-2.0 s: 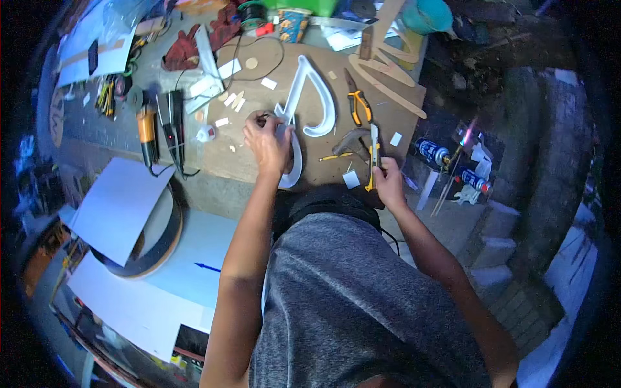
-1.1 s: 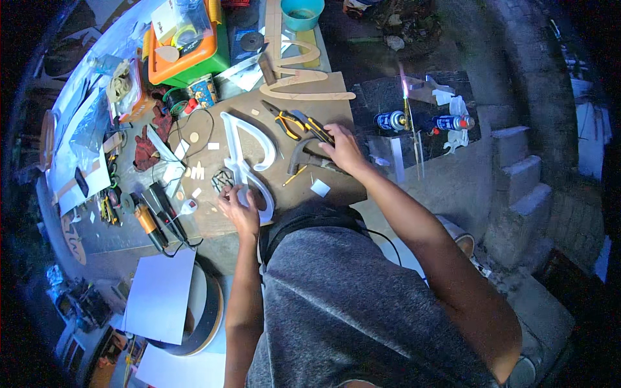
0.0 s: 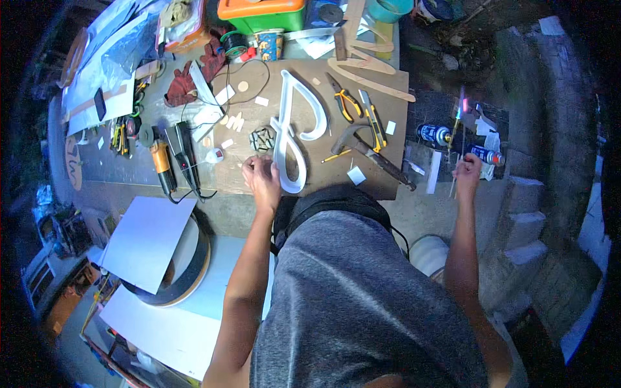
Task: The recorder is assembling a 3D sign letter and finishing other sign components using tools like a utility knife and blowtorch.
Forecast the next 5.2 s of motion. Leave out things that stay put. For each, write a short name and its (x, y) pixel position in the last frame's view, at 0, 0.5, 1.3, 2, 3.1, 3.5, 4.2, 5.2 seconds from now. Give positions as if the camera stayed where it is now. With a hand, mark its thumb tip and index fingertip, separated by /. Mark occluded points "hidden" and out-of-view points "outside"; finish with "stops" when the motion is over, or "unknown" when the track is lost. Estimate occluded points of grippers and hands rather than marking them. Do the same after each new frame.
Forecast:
thin metal rod with wooden handle: (460, 157) (398, 97) (281, 126) (278, 127) (277, 128) (282, 134) (277, 132) (277, 129)
left hand: (273, 166)/(263, 158) (294, 151)/(279, 146) (304, 147)/(287, 143) (304, 146)/(286, 142) (311, 156)/(307, 142) (319, 152)/(312, 128) stops
right hand: (460, 160)/(460, 156) (410, 115)/(409, 101) (298, 140)/(291, 124) (293, 138)/(286, 126) (290, 139)/(283, 126) (296, 143)/(290, 131) stops

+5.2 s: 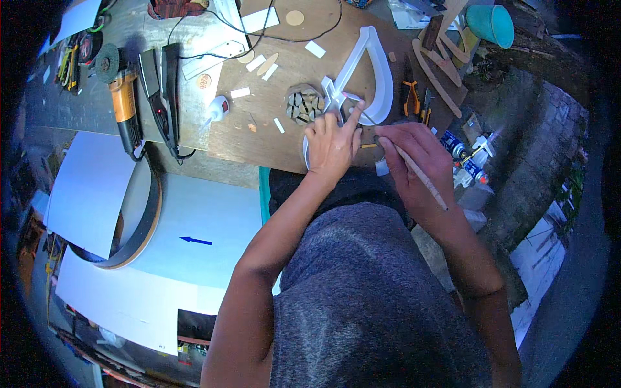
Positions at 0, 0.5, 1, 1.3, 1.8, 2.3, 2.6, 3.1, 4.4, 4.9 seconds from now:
thin metal rod with wooden handle: (391, 143) (390, 142) (392, 145) (392, 145) (443, 162) (527, 260) (505, 225) (446, 187) (440, 191) (440, 191)
left hand: (357, 134)/(361, 105) (357, 133)/(361, 105) (356, 134)/(359, 103) (356, 133)/(360, 104) (356, 131)/(360, 104) (334, 143)/(342, 115) (305, 152)/(307, 130) (269, 157)/(264, 144) (250, 178)/(247, 168) (252, 187)/(248, 178)
right hand: (386, 148)/(384, 132) (386, 147)/(385, 134) (388, 148)/(386, 134) (387, 149)/(385, 135) (428, 156)/(424, 141) (508, 240)/(501, 218) (475, 212)/(481, 203) (428, 188)/(431, 187) (450, 149)/(455, 150) (444, 146)/(450, 146)

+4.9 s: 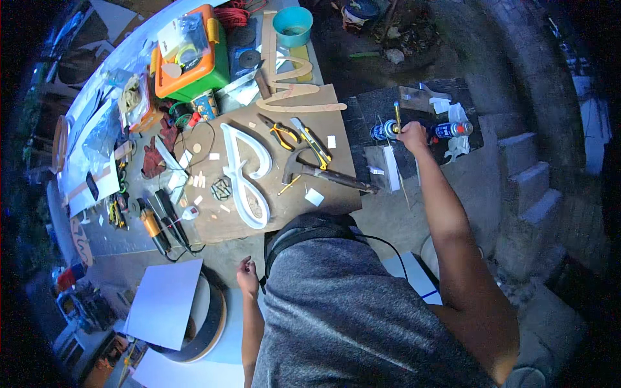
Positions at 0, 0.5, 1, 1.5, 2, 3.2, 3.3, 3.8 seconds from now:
yellow and black utility knife: (312, 142) (312, 142) (312, 142) (312, 142) (310, 135) (323, 129) (324, 127) (272, 165)
left hand: (252, 262)/(249, 257) (255, 263)/(251, 258) (256, 265)/(253, 260) (257, 262)/(255, 258) (244, 250)/(242, 247) (240, 220)/(237, 218) (240, 214)/(236, 212) (245, 177)/(240, 178)
right hand: (396, 137)/(403, 132) (397, 136)/(407, 131) (397, 136)/(405, 131) (411, 127)/(418, 124) (315, 147)/(314, 142) (323, 148)/(328, 133) (324, 148)/(329, 133) (285, 177)/(268, 160)

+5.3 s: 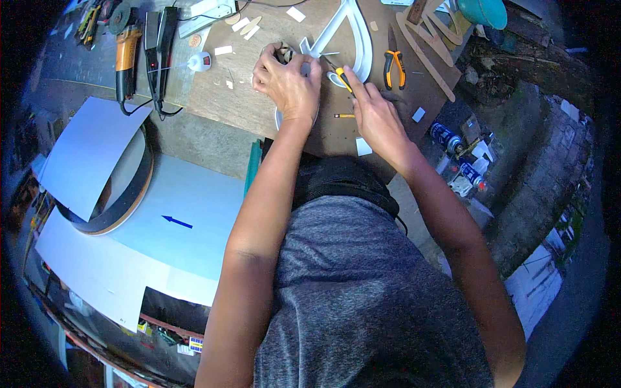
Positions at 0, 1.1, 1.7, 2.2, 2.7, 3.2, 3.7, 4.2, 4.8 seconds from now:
yellow and black utility knife: (343, 78) (345, 74) (346, 77) (347, 79) (344, 78) (339, 76) (335, 76) (332, 75) (328, 74)

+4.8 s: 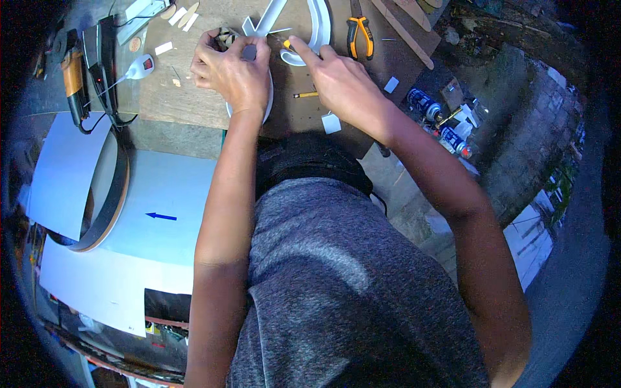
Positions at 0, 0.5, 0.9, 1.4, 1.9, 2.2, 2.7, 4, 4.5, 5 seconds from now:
yellow and black utility knife: (289, 46) (290, 46) (300, 44) (360, 64) (394, 66) (389, 61) (391, 41) (400, 58) stops
left hand: (264, 41)/(252, 40) (263, 41)/(253, 41) (262, 43)/(253, 41) (264, 54)/(250, 35) (260, 38)/(243, 19) (259, 33)/(237, 18) (237, 51)/(243, 29) (213, 94)/(211, 79) (215, 107)/(213, 98) (200, 115)/(201, 111)
right hand: (322, 73)/(301, 40) (323, 73)/(301, 41) (332, 78)/(313, 42) (359, 87)/(367, 53) (386, 86)/(399, 62) (381, 76)/(393, 55) (386, 57)/(396, 42) (400, 138)/(405, 132) (362, 153)/(364, 147) (362, 177)/(365, 172)

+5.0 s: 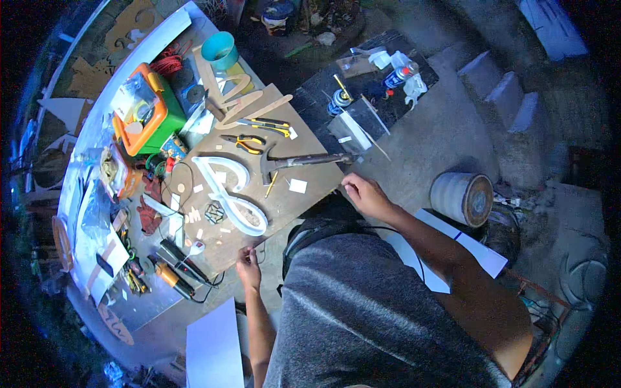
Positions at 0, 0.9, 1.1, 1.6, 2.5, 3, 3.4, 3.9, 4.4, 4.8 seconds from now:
left hand: (251, 250)/(251, 249) (304, 251)/(305, 252) (325, 255)/(322, 254) (322, 259)/(318, 258) (298, 262)/(301, 258) outside/(494, 370) outside outside outside outside
right hand: (348, 187)/(347, 183) (412, 147)/(409, 145) (409, 146)/(408, 145) (365, 202)/(360, 204) (335, 196)/(337, 201) (311, 197)/(310, 195) (278, 211)/(280, 212) (244, 252)/(248, 252) (213, 298)/(216, 296) (179, 301)/(182, 299)

